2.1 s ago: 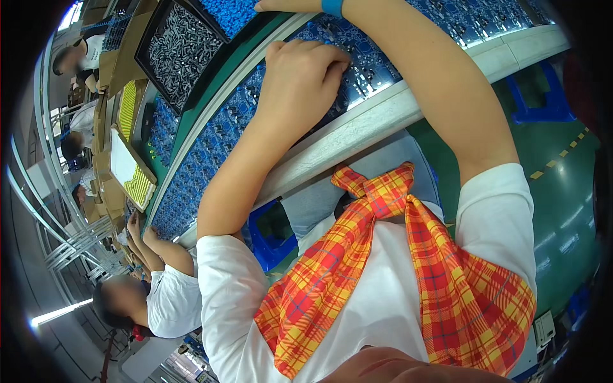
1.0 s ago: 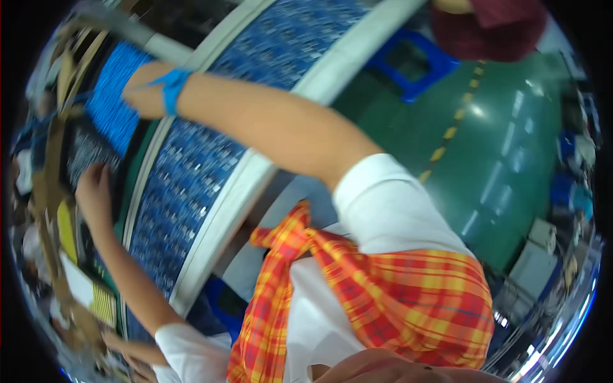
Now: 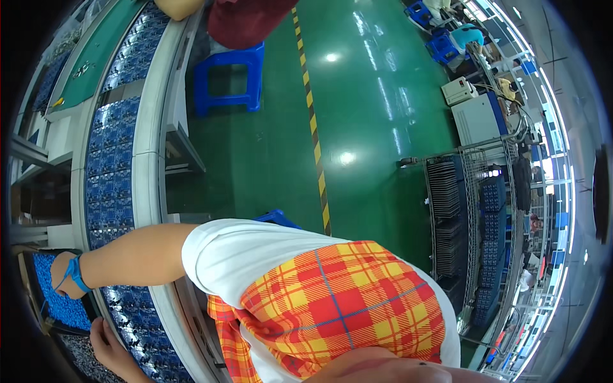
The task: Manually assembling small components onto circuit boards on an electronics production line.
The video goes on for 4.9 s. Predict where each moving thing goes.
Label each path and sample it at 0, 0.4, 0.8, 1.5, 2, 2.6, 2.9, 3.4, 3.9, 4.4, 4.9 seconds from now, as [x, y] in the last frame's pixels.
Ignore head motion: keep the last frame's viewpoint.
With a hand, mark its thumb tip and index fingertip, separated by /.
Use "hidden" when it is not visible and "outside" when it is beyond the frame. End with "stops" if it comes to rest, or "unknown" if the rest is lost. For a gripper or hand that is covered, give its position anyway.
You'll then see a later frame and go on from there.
small black capacitor: hidden hidden hidden [131, 308] [152, 303] [158, 302] hidden hidden hidden hidden hidden
left hand: [101, 323]/[97, 317] [106, 333]/[102, 326] [130, 329]/[123, 321] [136, 314]/[126, 303] [153, 309]/[147, 297] [156, 308]/[154, 295] [157, 308]/[158, 296] [91, 352]/[91, 353] [93, 347]/[91, 346] [52, 301]/[53, 298] [69, 272]/[65, 265]
right hand: [70, 291]/[65, 297] [72, 300]/[67, 304] [64, 289]/[64, 293] [59, 294]/[61, 296] [56, 295]/[60, 298] [55, 290]/[59, 294] [53, 285]/[54, 285] [62, 257]/[59, 257] [53, 218]/[50, 217] [56, 246]/[54, 245] [74, 228]/[70, 227]

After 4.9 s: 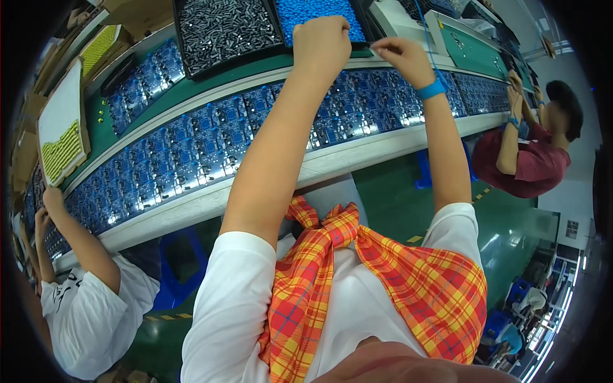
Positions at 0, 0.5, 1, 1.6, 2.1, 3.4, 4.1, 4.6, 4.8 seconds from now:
small black capacitor: hidden [365, 50] [358, 61] [358, 64] [362, 82] [355, 84] hidden hidden hidden
small black capacitor: hidden hidden hidden hidden hidden hidden hidden [240, 21] [269, 31]
left hand: [343, 31]/[345, 28] [354, 44]/[358, 42] [347, 59]/[349, 55] [347, 68]/[350, 62] [359, 83]/[365, 81] [349, 84]/[355, 84] [241, 33]/[235, 26] [238, 17]/[233, 16] [321, 19]/[310, 16]
right hand: [377, 47]/[372, 41] [372, 67]/[368, 63] [368, 65]/[365, 63] [363, 65]/[359, 60] [314, 33]/[315, 30] [328, 24]/[326, 20] [371, 84]/[366, 77] [370, 83]/[367, 79] [374, 89]/[371, 83]

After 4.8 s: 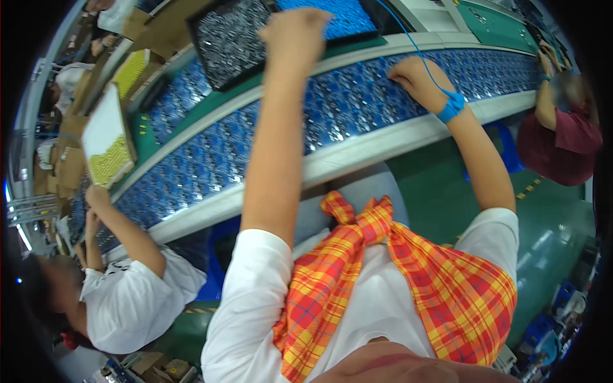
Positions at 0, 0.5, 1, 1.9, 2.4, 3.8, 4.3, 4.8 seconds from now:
small black capacitor: [282, 37] [374, 70] [377, 93] [388, 100] [393, 107] hidden hidden hidden
left hand: [326, 16]/[316, 15] [365, 65]/[371, 61] [372, 93]/[377, 88] [372, 93]/[391, 95] [376, 94]/[394, 96] [270, 29]/[266, 30] stops
right hand: [398, 77]/[393, 71] [352, 24]/[348, 13] [331, 21]/[329, 18] [342, 7]/[344, 6] [379, 4]/[373, 2] [413, 87]/[405, 84] [414, 89]/[407, 84] [411, 91]/[403, 88]

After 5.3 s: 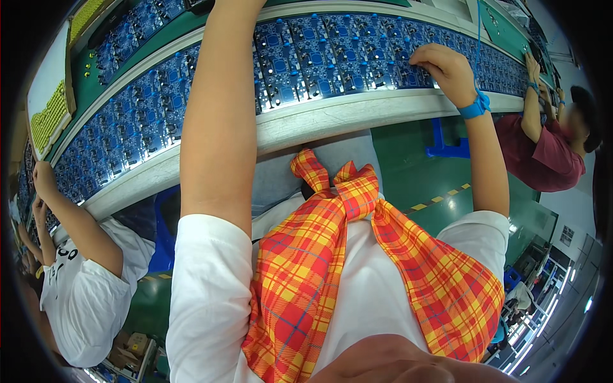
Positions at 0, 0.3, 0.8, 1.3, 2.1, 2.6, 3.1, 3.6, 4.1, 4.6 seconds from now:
bunch of small black capacitors: hidden hidden hidden hidden hidden [415, 54] [405, 66] [396, 80] [394, 82] [391, 57]
right hand: [421, 62]/[415, 58] [419, 61]/[413, 56] [421, 63]/[413, 56] [420, 61]/[416, 53] [419, 61]/[417, 55] outside outside outside outside outside

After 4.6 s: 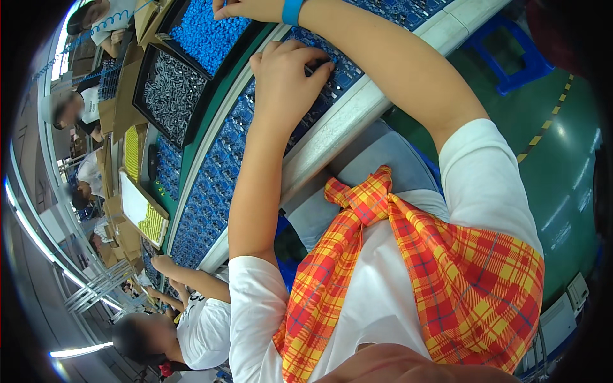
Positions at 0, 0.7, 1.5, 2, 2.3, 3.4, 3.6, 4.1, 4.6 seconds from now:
bunch of small black capacitors: [327, 63] [328, 59] [306, 45] [292, 38] [308, 46] hidden hidden hidden hidden
left hand: [325, 66]/[321, 60] [325, 62]/[326, 57] [336, 50]/[334, 49] [294, 44]/[296, 35] [305, 49]/[301, 46] [302, 44]/[300, 43] [302, 42]/[301, 42] [301, 46]/[303, 43] [299, 68]/[298, 60]
right hand: [215, 16]/[222, 11] [211, 13]/[218, 10] [217, 1]/[223, 1] outside outside outside outside outside outside

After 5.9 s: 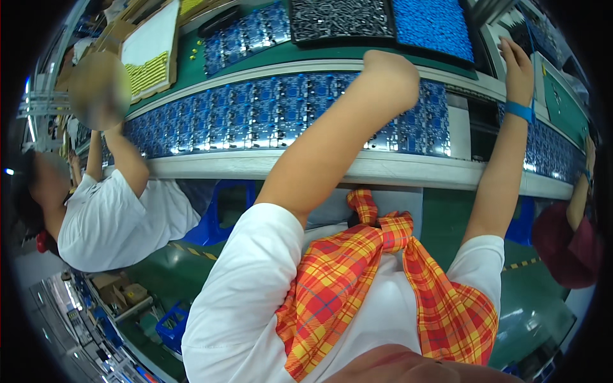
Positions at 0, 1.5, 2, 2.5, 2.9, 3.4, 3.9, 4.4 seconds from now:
blue circuit board panel: [550, 153] [550, 153] [550, 153] [550, 153] [550, 153] [550, 153] [546, 154] [527, 143]
left hand: [393, 91]/[395, 86] [374, 99]/[379, 101] [381, 97]/[382, 94] [389, 95]/[387, 95] [391, 98]/[390, 100] [383, 99]/[383, 100] [383, 99]/[380, 99] [379, 75]/[375, 73]
right hand: [502, 41]/[498, 35] [409, 152]/[407, 149] [406, 150]/[406, 146] [411, 153]/[409, 149] [416, 154]/[412, 149] [428, 156]/[425, 150] [549, 172]/[548, 170] [529, 167]/[528, 162]

